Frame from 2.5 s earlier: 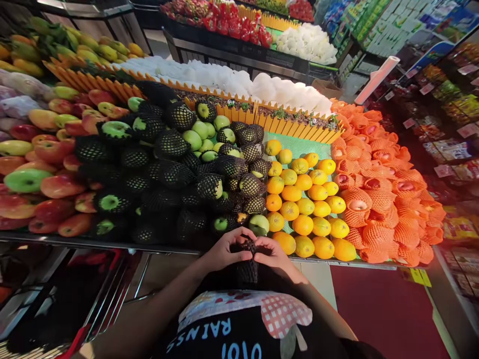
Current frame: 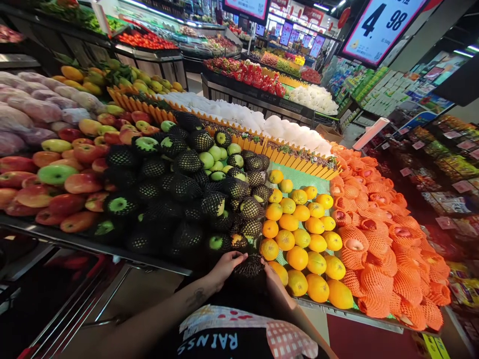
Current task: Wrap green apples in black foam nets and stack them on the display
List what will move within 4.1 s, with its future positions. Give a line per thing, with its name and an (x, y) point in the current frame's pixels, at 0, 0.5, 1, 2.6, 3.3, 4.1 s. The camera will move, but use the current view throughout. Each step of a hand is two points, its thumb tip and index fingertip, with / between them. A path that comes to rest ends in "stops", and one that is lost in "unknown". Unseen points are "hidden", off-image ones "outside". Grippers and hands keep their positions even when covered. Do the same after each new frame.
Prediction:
green apple: (250, 265) (255, 256) (258, 254) (263, 247) (264, 250) (255, 247)
black foam net: (250, 267) (255, 257) (258, 255) (263, 248) (262, 251) (256, 248)
left hand: (251, 254)/(246, 259) (250, 245)/(241, 239) (244, 244)/(257, 239) (251, 239)/(253, 238) unknown

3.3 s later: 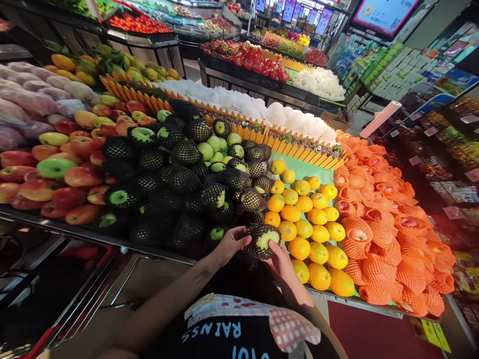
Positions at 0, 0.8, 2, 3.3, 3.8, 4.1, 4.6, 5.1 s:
green apple: (265, 241) (255, 238) (257, 245) hidden (251, 148) hidden hidden hidden
black foam net: (263, 242) (257, 239) (257, 244) hidden (251, 148) hidden hidden hidden
right hand: (268, 240)/(262, 236) (263, 254)/(268, 242) (252, 263)/(254, 257) unknown

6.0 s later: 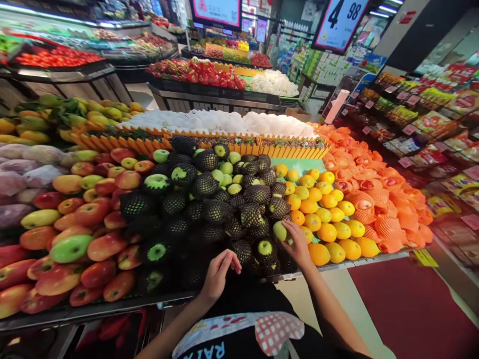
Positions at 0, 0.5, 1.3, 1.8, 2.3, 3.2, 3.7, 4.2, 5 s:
green apple: (281, 230) (279, 235) (286, 230) (291, 226) (299, 237) (300, 241) (302, 242) (302, 242) (294, 245)
black foam net: hidden (181, 141) (180, 139) (131, 164) (182, 212) (300, 254) (329, 263) (320, 262) (300, 248)
left hand: (233, 251)/(238, 267) (232, 238)/(239, 251) (184, 145)/(175, 139) (149, 169)/(134, 164) (192, 217)/(184, 221) (291, 262)/(287, 269) (312, 257)/(314, 258) unknown

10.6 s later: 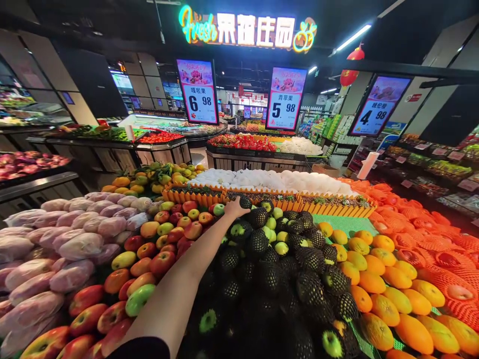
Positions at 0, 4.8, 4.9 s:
left hand: (250, 211)/(239, 198) (287, 303)/(280, 291) (292, 306)/(286, 293)

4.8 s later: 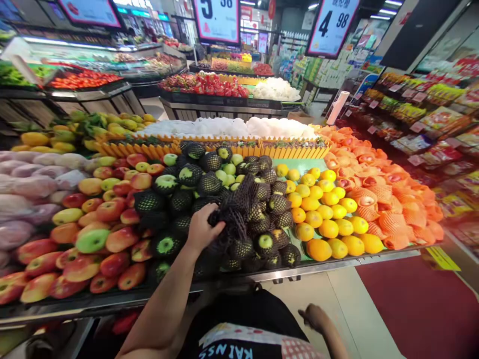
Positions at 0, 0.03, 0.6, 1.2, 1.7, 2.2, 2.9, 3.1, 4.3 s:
bunch of black foam nets: (234, 211) (236, 213) (228, 218) (134, 221) (134, 191) (127, 201) (120, 210) stops
black foam net: hidden hidden (275, 221) (285, 222) (265, 251) (238, 282) (197, 270) (221, 267) (309, 241)
left hand: (224, 219)/(220, 213) (228, 221)/(225, 214) (246, 236)/(246, 227) (115, 224)/(107, 223) (123, 197)/(112, 193) (107, 201)/(96, 187) (185, 271)/(188, 252) (201, 255)/(201, 257) (232, 178)/(226, 173)

